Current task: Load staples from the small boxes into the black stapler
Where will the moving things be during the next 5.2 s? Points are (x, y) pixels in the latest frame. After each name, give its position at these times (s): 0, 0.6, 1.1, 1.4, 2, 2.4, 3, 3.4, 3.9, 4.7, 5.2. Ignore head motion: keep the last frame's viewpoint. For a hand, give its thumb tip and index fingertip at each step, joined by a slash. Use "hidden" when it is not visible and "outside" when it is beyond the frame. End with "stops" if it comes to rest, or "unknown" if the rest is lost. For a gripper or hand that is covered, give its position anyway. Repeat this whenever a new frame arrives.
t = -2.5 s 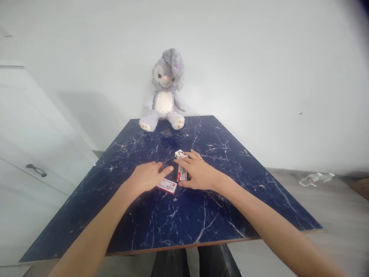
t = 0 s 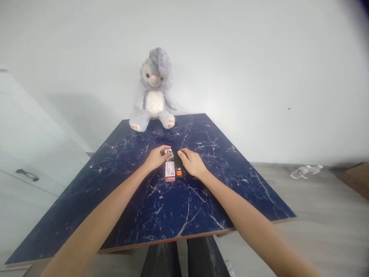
black stapler with orange tip: (178, 163) (182, 163) (222, 143) (222, 145) (223, 148) (223, 148) (223, 148) (213, 148) (131, 151) (132, 151) (134, 154)
red and white staple box: (170, 169) (174, 168) (217, 150) (214, 151) (214, 151) (214, 151) (214, 151) (214, 151) (125, 149) stops
red and white staple box: (170, 178) (174, 176) (218, 156) (214, 158) (214, 158) (214, 158) (214, 158) (214, 158) (124, 154) hidden hidden
red and white staple box: (170, 181) (174, 178) (218, 158) (215, 160) (215, 160) (215, 160) (215, 160) (215, 160) (125, 157) hidden hidden
small white box with black print: (169, 153) (173, 157) (211, 143) (207, 144) (207, 144) (207, 144) (207, 144) (207, 144) (134, 142) stops
left hand: (171, 154)/(171, 148) (175, 182)/(170, 158) (219, 163)/(214, 145) (197, 161)/(194, 148) (170, 153)/(171, 156) (170, 152)/(172, 154) (156, 153)/(158, 151) (129, 152)/(128, 145) (120, 151)/(113, 141) (125, 153)/(127, 147) (123, 152)/(127, 146)
right hand: (180, 152)/(179, 154) (185, 151)/(185, 158) (221, 141)/(222, 147) (219, 136)/(216, 142) (173, 154)/(176, 158) (174, 153)/(171, 145) (202, 139)/(202, 134) (211, 145)/(211, 151) (139, 146)/(143, 150) (149, 150)/(146, 147) (157, 150)/(154, 144)

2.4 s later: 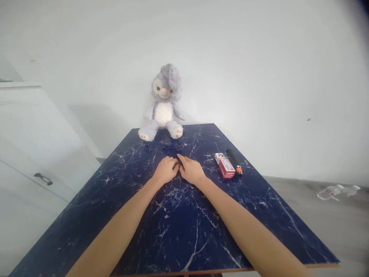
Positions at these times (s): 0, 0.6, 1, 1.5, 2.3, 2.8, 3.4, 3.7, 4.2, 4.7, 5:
black stapler with orange tip: (234, 162) (234, 162) (224, 163) (137, 163) stops
red and white staple box: (227, 165) (227, 165) (227, 165) (133, 160) (132, 158) (133, 159) (132, 159) (132, 159) (129, 159) (131, 160) (132, 157)
red and white staple box: (228, 173) (228, 173) (228, 173) (132, 165) hidden hidden hidden hidden hidden hidden hidden
red and white staple box: (228, 176) (228, 176) (228, 176) (132, 168) hidden hidden hidden hidden hidden hidden hidden
small white box with black print: (219, 157) (219, 157) (219, 157) (142, 153) stops
left hand: (178, 165)/(179, 166) (163, 165)/(165, 163) (136, 163)/(136, 155) (128, 161)/(122, 150) (132, 163)/(135, 157) (130, 162)/(135, 156) (131, 161)/(133, 159) (131, 161)/(134, 161) (128, 160)/(130, 158) (126, 162)/(128, 162) (130, 161)/(134, 161)
right hand: (182, 166)/(178, 157) (212, 153)/(211, 147) (222, 158)/(221, 165) (147, 157)/(150, 161) (156, 160)/(153, 157) (164, 161)/(161, 155) (162, 164)/(157, 162) (163, 165)/(159, 162) (163, 162)/(160, 160) (161, 158)/(159, 152) (158, 163)/(156, 158)

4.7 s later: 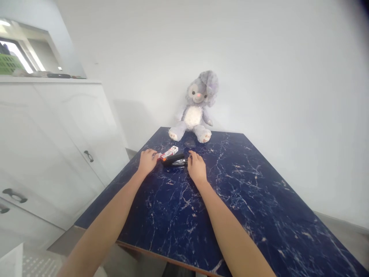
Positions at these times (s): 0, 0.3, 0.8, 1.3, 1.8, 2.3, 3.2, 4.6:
black stapler with orange tip: (175, 160) (174, 159) (173, 162) (176, 162) (178, 168) (178, 168) (178, 168) hidden
red and white staple box: (166, 155) (167, 152) (166, 157) (170, 151) (177, 161) (178, 159) (171, 158) (183, 159)
left hand: (157, 155)/(159, 156) (162, 155)/(164, 155) (162, 157)/(167, 157) (165, 153)/(165, 150) (172, 156)/(173, 155) (171, 158)/(174, 155) (166, 157)/(167, 154) (176, 161)/(174, 159)
right hand: (191, 158)/(189, 152) (189, 162)/(187, 157) (187, 167)/(184, 163) (187, 166)/(185, 159) (185, 167)/(184, 156) (184, 167)/(184, 156) (183, 168)/(184, 159) (198, 161)/(198, 155)

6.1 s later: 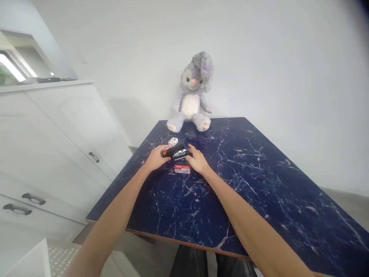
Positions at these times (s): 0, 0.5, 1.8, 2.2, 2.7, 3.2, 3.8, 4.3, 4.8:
red and white staple box: (182, 168) (182, 168) (169, 149) (159, 148) (157, 151) (159, 149) (183, 159) (179, 161) (183, 158)
red and white staple box: (159, 153) (159, 153) (159, 153) (159, 153) (159, 153) (159, 153) (161, 156) (162, 158) (159, 142)
left hand: (170, 158)/(171, 146) (172, 158)/(168, 139) (172, 152)/(173, 145) (156, 147)/(158, 147) (161, 154)/(159, 146) (159, 152)/(159, 146) (173, 149)/(174, 143) (163, 156)/(160, 153) (161, 148)/(160, 141)
right hand: (188, 155)/(191, 142) (187, 158)/(186, 143) (192, 154)/(193, 143) (192, 155)/(192, 144) (191, 156)/(191, 146) (191, 156)/(190, 146) (193, 156)/(188, 154) (180, 164)/(178, 161) (190, 160)/(187, 158)

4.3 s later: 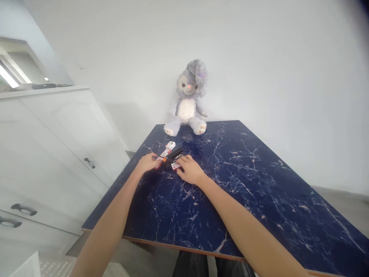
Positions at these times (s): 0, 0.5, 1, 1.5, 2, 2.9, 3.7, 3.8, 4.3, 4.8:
black stapler with orange tip: (173, 158) (173, 158) (173, 158) (173, 158) (169, 154) (185, 162) (213, 165) (214, 167) (215, 165) (217, 169)
red and white staple box: (176, 165) (181, 161) (184, 160) (178, 163) (178, 165) (195, 167) (223, 186) stops
red and white staple box: (159, 162) (156, 146) (169, 174) (169, 174) (169, 174) (183, 177) (206, 186) stops
red and white staple box: (165, 154) (165, 154) (165, 153) (166, 152) hidden hidden (195, 160) (194, 160) (196, 159) (193, 165)
small white box with black print: (171, 145) (171, 145) (171, 145) (171, 145) (168, 145) hidden (208, 160) stops
left hand: (161, 160)/(158, 157) (159, 152)/(158, 145) (169, 156)/(170, 154) (163, 152)/(166, 153) (167, 160)/(169, 154) (186, 170)/(185, 153) (190, 162)/(192, 165) (191, 163)/(191, 166) (193, 163)/(194, 163) (190, 160)/(190, 162)
right hand: (178, 167)/(176, 165) (187, 163)/(184, 161) (191, 160)/(189, 159) (185, 161)/(183, 156) (169, 139)/(166, 141) (184, 145)/(183, 156) (220, 170)/(221, 166) (220, 174)/(219, 167) (221, 173)/(223, 171) (231, 175)/(231, 173)

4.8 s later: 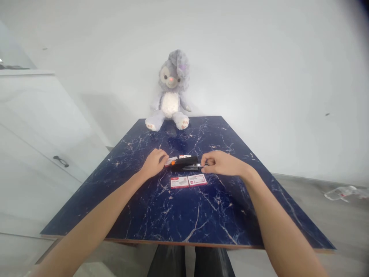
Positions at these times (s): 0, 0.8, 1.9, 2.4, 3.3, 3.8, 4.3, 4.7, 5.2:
black stapler with orange tip: (185, 164) (177, 161) (173, 166) stops
red and white staple box: (179, 182) (179, 182) (178, 168) (181, 166) (176, 181) stops
red and white staple box: (171, 160) hidden (168, 157) (168, 157) (168, 153) (178, 161) (172, 158) stops
left hand: (168, 155)/(169, 157) (164, 159)/(171, 156) (159, 153)/(166, 151) (172, 164)/(176, 165) (162, 152)/(163, 148) (172, 161)/(172, 159) (166, 155)/(165, 152) (167, 154)/(164, 148) (167, 156)/(165, 153)
right hand: (204, 168)/(205, 167) (197, 172)/(206, 172) (180, 176)/(182, 169) (181, 174)/(184, 166) (183, 164)/(181, 149) (181, 169)/(177, 156) (180, 166)/(180, 156) (185, 161)/(182, 156) (189, 161)/(184, 162)

